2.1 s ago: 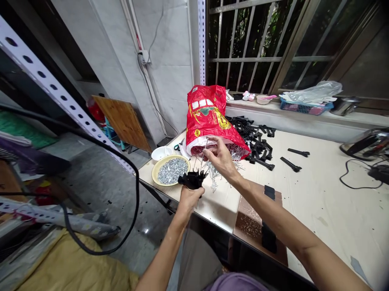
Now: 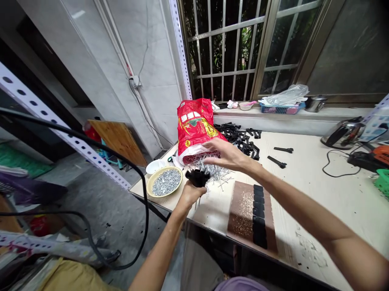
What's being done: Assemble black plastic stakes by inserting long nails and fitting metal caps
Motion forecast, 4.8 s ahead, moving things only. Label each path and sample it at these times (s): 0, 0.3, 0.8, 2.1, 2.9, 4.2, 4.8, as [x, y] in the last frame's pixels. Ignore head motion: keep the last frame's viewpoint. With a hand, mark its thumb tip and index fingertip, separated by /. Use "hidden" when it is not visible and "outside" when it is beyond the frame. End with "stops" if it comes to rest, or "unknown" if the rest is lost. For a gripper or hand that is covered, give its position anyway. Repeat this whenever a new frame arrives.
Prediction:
bunch of black plastic stakes with nails: [198, 177] [203, 171] [213, 170] [217, 170] [227, 168] [264, 174] [261, 175]
left hand: [206, 190]/[203, 186] [219, 180]/[216, 173] [219, 177]/[216, 167] [215, 171]/[214, 165] [223, 165]/[223, 158] [266, 174]/[270, 168] [276, 198]/[289, 191]
right hand: [206, 167]/[203, 158] [209, 172]/[204, 170] [217, 171]/[214, 169] [217, 168]/[212, 167] [229, 169]/[222, 161] [279, 169]/[275, 168] [277, 178]/[270, 177]

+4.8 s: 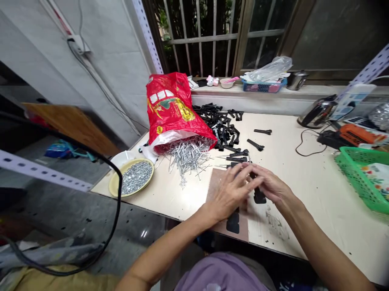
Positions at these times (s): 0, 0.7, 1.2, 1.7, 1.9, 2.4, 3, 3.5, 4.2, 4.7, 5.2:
black plastic stake with nail: [258, 191] [243, 194] [230, 205] [252, 205] [261, 205] [265, 203] [262, 202] [263, 204] [261, 201] [265, 194] [269, 178]
left hand: [247, 191]/[260, 182] [179, 186]/[181, 185] [194, 188]/[196, 187] [214, 191]/[214, 189] [219, 190]/[219, 187] [222, 189]/[222, 186] [223, 188]/[222, 189] [223, 188]/[223, 188] [226, 189]/[225, 189] [220, 186]/[217, 178] [219, 186]/[218, 179]
right hand: [250, 168]/[243, 166] [240, 190]/[240, 184] [217, 196]/[212, 191] [227, 196]/[221, 192] [231, 196]/[227, 193] [234, 194]/[232, 194] [232, 194]/[230, 196] [233, 193]/[233, 194] [236, 193]/[233, 191] [243, 191]/[240, 192] [245, 190]/[242, 192]

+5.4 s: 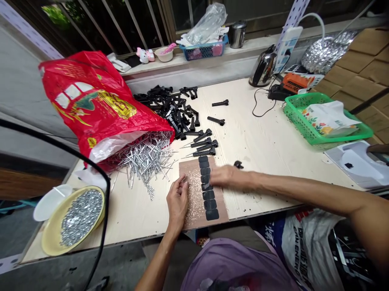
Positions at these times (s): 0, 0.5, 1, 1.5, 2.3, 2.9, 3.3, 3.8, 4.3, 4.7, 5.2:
black plastic stake with nail: [228, 172] [229, 175] [244, 164] [260, 171] stops
black plastic stake with nail: hidden hidden hidden [204, 149] [182, 183] [193, 188] [200, 190] [205, 191] [228, 169] [232, 167] [232, 176]
left hand: [187, 183]/[185, 176] [187, 183]/[186, 175] [186, 185]/[188, 180] [146, 201]/[148, 196] [148, 199]/[151, 199] [160, 193]/[162, 191] [165, 192]/[166, 189] [171, 189]/[173, 187] [189, 181]/[188, 174] [189, 181]/[183, 173] [189, 181]/[183, 172]
right hand: [212, 175]/[212, 178] [212, 184]/[212, 187] [225, 162]/[226, 162] [187, 155]/[190, 156] [170, 182]/[167, 180] [171, 191]/[173, 189] [176, 189]/[180, 188] [181, 189]/[182, 187] [205, 168]/[205, 169] [213, 178]/[214, 181] [214, 183]/[215, 187]

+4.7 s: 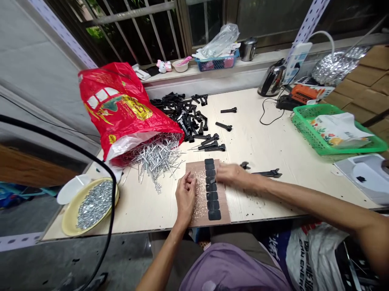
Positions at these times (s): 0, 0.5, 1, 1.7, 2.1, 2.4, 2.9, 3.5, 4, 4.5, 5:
black plastic stake with nail: [236, 170] [235, 181] [235, 181] [238, 184] [244, 157] [248, 162] [256, 169] [267, 180] stops
black plastic stake with nail: hidden hidden hidden [211, 148] [211, 148] [212, 148] [217, 149] [208, 174] [216, 176] [219, 178] [219, 179]
left hand: [195, 181]/[190, 172] [195, 180]/[189, 172] [195, 180]/[190, 172] [196, 180]/[190, 172] [193, 181]/[189, 173] [155, 196]/[156, 193] [155, 198]/[158, 197] [174, 179]/[173, 179] [181, 180]/[181, 175] [186, 178]/[186, 175] [188, 179]/[188, 176]
right hand: [218, 180]/[218, 183] [218, 184]/[219, 189] [218, 191]/[218, 195] [221, 193]/[220, 196] [222, 157]/[223, 158] [202, 152]/[203, 151] [205, 150]/[203, 149] [186, 179]/[181, 177] [193, 179]/[193, 179] [196, 179]/[197, 180] [197, 179]/[199, 182]

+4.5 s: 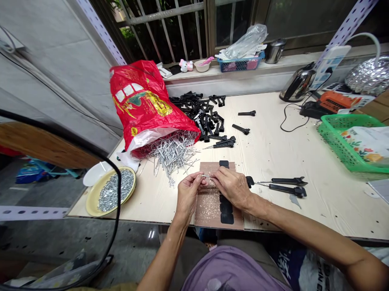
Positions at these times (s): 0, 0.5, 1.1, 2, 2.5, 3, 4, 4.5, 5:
black plastic stake with nail: [237, 179] [236, 181] [236, 183] [252, 179] [254, 185] [255, 185] [278, 162] stops
black plastic stake with nail: hidden hidden hidden hidden hidden hidden [225, 147] [225, 158] [223, 178]
left hand: [203, 176]/[203, 172] [205, 177]/[205, 174] [205, 179]/[206, 176] [207, 182]/[199, 172] [207, 181]/[200, 171] [208, 181]/[200, 172] [167, 192]/[170, 187] [169, 186]/[171, 187] [183, 181]/[184, 181]
right hand: [213, 178]/[213, 179] [214, 178]/[215, 181] [214, 181]/[215, 181] [234, 181]/[234, 185] [236, 185]/[236, 189] [237, 189]/[237, 191] [214, 149]/[213, 149] [206, 158]/[203, 156] [197, 182]/[191, 181]

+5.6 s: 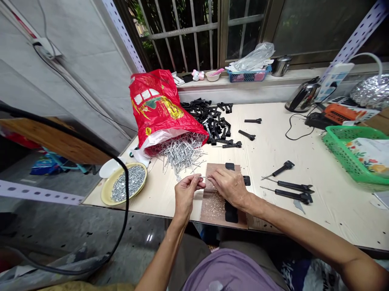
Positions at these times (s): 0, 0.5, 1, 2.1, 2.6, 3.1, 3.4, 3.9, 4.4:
black plastic stake with nail: [235, 179] [235, 182] [260, 168] [263, 194] [295, 182] [285, 170] stops
black plastic stake with nail: [232, 145] [232, 145] [232, 145] [232, 145] [232, 145] [234, 146] [237, 150] [218, 180] [229, 181]
left hand: [199, 177]/[201, 176] [203, 177]/[205, 177] [217, 179]/[212, 171] [218, 179]/[211, 171] [216, 179]/[210, 171] [180, 185]/[180, 182] [181, 188]/[183, 186] [185, 181]/[185, 182] [195, 179]/[195, 177]
right hand: [211, 178]/[212, 179] [212, 180]/[212, 181] [240, 172]/[239, 174] [243, 200]/[243, 204] [265, 183]/[266, 186] [221, 148]/[221, 149] [224, 148]/[221, 147] [199, 182]/[194, 180] [206, 181]/[203, 179]

